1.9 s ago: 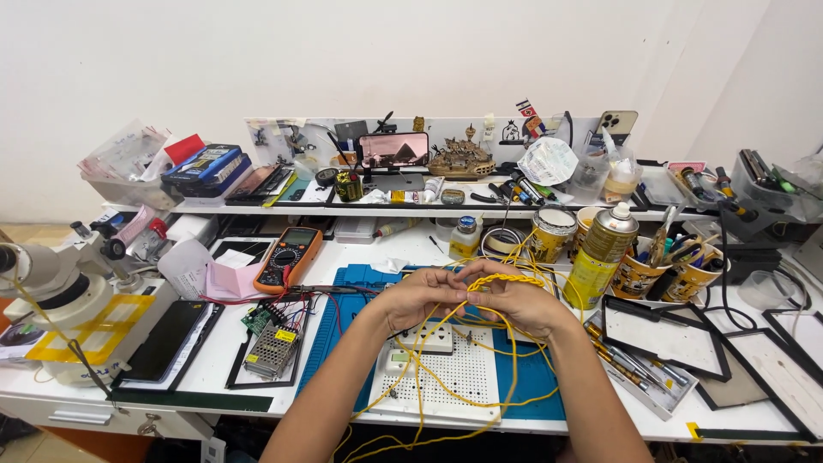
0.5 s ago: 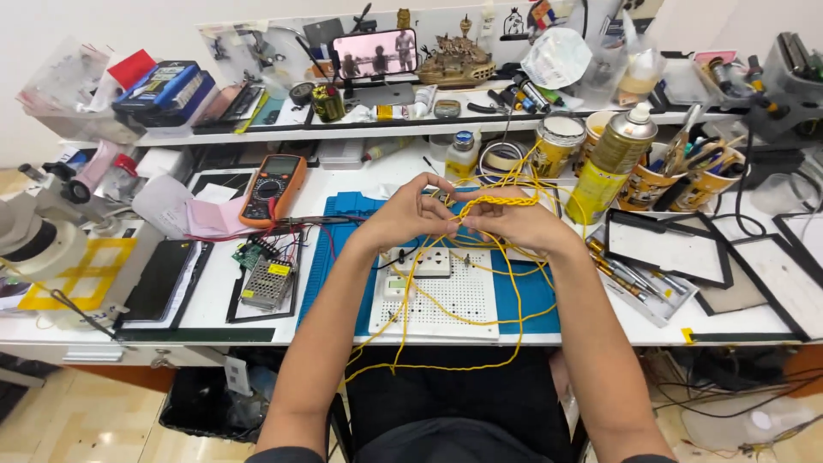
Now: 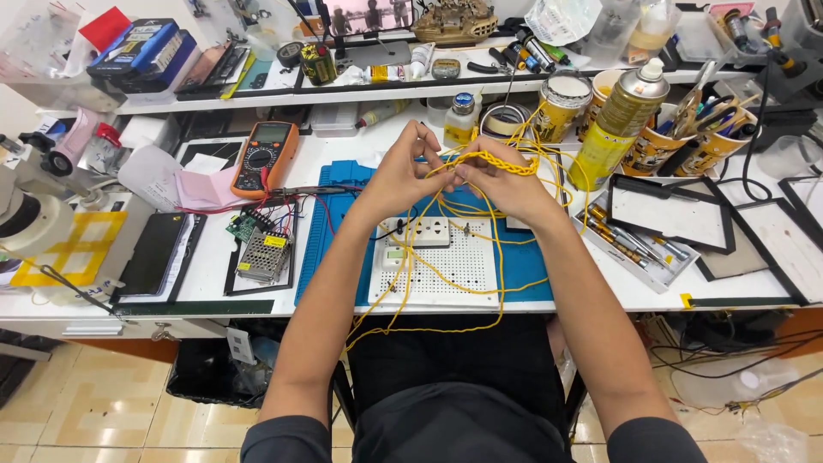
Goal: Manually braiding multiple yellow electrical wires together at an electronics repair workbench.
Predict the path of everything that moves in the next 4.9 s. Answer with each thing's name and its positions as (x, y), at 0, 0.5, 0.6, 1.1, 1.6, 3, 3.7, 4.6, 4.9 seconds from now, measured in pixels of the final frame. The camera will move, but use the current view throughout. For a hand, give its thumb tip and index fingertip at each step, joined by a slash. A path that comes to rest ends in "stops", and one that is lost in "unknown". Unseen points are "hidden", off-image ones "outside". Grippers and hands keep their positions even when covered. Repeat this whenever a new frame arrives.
bundle of yellow wires: (460, 161) (461, 159) (462, 156) (471, 159) (471, 177) (467, 164) (469, 154) stops
left hand: (450, 179)/(440, 149) (455, 174)/(448, 160) (457, 174)/(447, 162) (437, 190)/(449, 198) (406, 305)/(411, 321) (453, 172)/(452, 170) (470, 173)/(469, 154) (466, 169)/(468, 139) (461, 168)/(461, 143)
right hand: (459, 171)/(453, 162) (459, 157)/(459, 155) (457, 154)/(455, 150) (471, 152)/(464, 152) (466, 178)/(461, 185) (465, 160)/(459, 162) (482, 137)/(460, 140) (474, 150)/(460, 132) (474, 151)/(460, 139)

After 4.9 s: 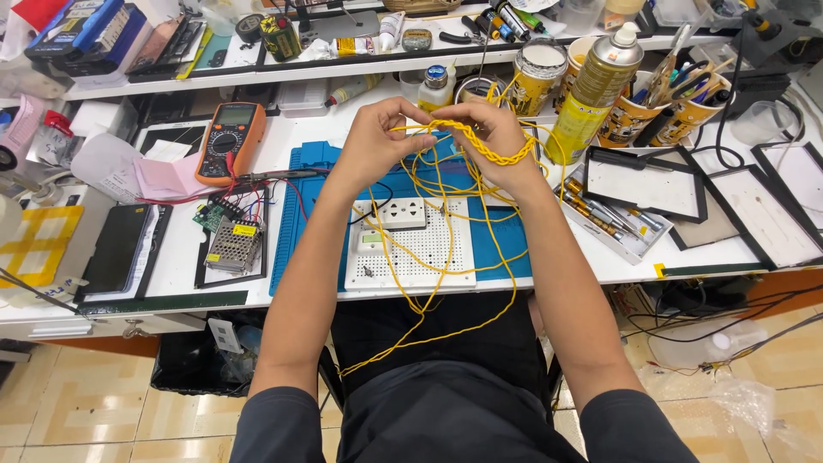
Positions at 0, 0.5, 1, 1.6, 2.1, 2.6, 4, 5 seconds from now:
bundle of yellow wires: (440, 125) (443, 126) (449, 124) (447, 125) (452, 121) (451, 124) (441, 128) (497, 133)
left hand: (437, 143)/(436, 117) (439, 131)/(433, 122) (441, 126)/(448, 121) (440, 126)/(442, 119) (465, 154)/(453, 107) (443, 149)/(444, 98) (435, 122)/(443, 114) (403, 315)/(394, 344)
right hand: (450, 125)/(435, 112) (447, 133)/(446, 123) (446, 130)/(455, 109) (443, 133)/(449, 116) (447, 121)/(452, 115) (448, 121)/(451, 117) (443, 124)/(440, 122) (506, 119)/(496, 129)

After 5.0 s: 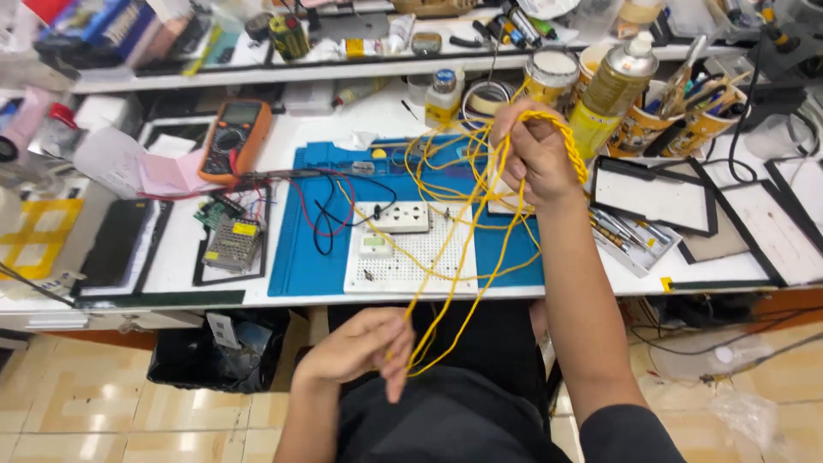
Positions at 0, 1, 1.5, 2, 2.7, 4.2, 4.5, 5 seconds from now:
bundle of yellow wires: (507, 139) (521, 122) (503, 128) (463, 134) (460, 126) (447, 136) (453, 141) (450, 142)
white perforated board with socket: (411, 247) (411, 247) (410, 250) (407, 230) stops
left hand: (403, 323)/(394, 352) (268, 307)/(260, 315) (422, 290)/(422, 261) (411, 256)/(405, 232) (436, 125)/(441, 116) (441, 139)/(440, 128) (445, 146)/(445, 134) (442, 146)/(442, 156)
right hand: (517, 125)/(506, 135) (532, 102)/(523, 112) (510, 107)/(503, 121) (464, 130)/(456, 134) (471, 114)/(445, 120) (456, 143)/(448, 122) (452, 149)/(441, 130) (444, 146)/(442, 131)

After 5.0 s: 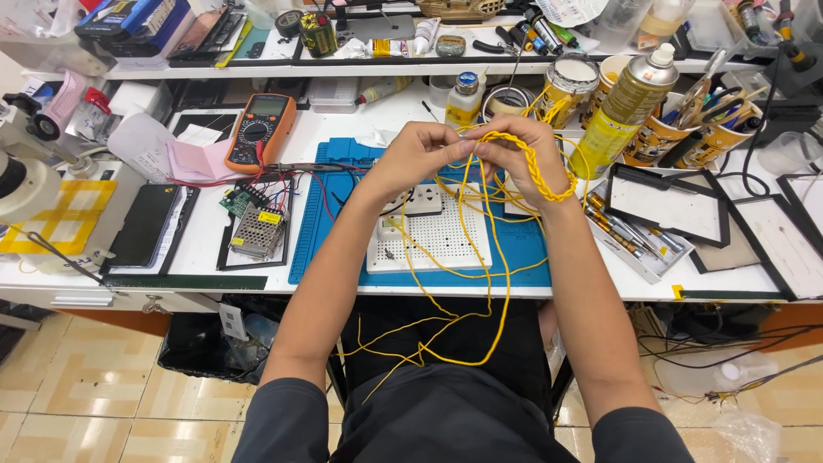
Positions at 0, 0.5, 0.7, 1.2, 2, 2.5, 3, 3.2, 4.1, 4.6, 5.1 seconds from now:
bundle of yellow wires: (477, 143) (472, 150) (465, 145) (470, 145) (472, 138) (465, 138) (467, 139) (467, 138) (468, 127) (469, 145) (470, 153)
left hand: (470, 146)/(469, 156) (468, 155)/(468, 165) (459, 148)/(457, 158) (462, 151)/(456, 162) (465, 151)/(463, 153) (465, 147)/(458, 156) (466, 149)/(460, 154) (467, 146)/(461, 152) (469, 141)/(461, 137) (475, 158)/(470, 149) (470, 166)/(468, 154)
right hand: (472, 146)/(470, 131) (468, 153)/(472, 136) (474, 149)/(471, 131) (479, 143)/(478, 126) (477, 141)/(474, 126) (474, 137)/(467, 127) (472, 141)/(466, 131) (473, 138)/(469, 128) (473, 125)/(473, 114) (464, 142)/(460, 134) (464, 155)/(468, 145)

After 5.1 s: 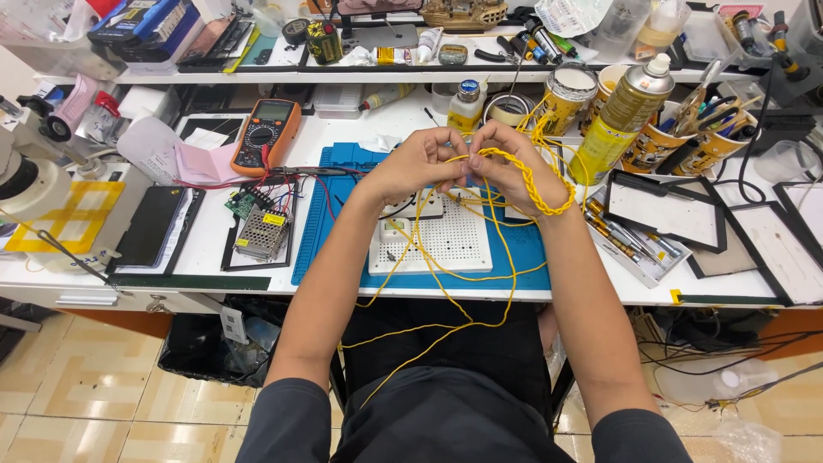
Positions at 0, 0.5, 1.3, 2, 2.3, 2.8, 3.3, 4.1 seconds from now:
bundle of yellow wires: (472, 157) (470, 147) (477, 131) (470, 139) (468, 137) (473, 144) (536, 132) (476, 152)
left hand: (472, 170)/(470, 158) (468, 161)/(468, 147) (459, 135)/(470, 139) (467, 150)/(457, 166) (469, 149)/(458, 151) (465, 153)/(455, 172) (326, 317)/(329, 334) (438, 171)/(434, 147)
right hand: (466, 158)/(470, 149) (467, 154)/(470, 136) (482, 130)/(485, 119) (475, 140)/(476, 124) (470, 131)/(463, 127) (472, 134)/(466, 141) (541, 114)/(534, 130) (470, 154)/(466, 164)

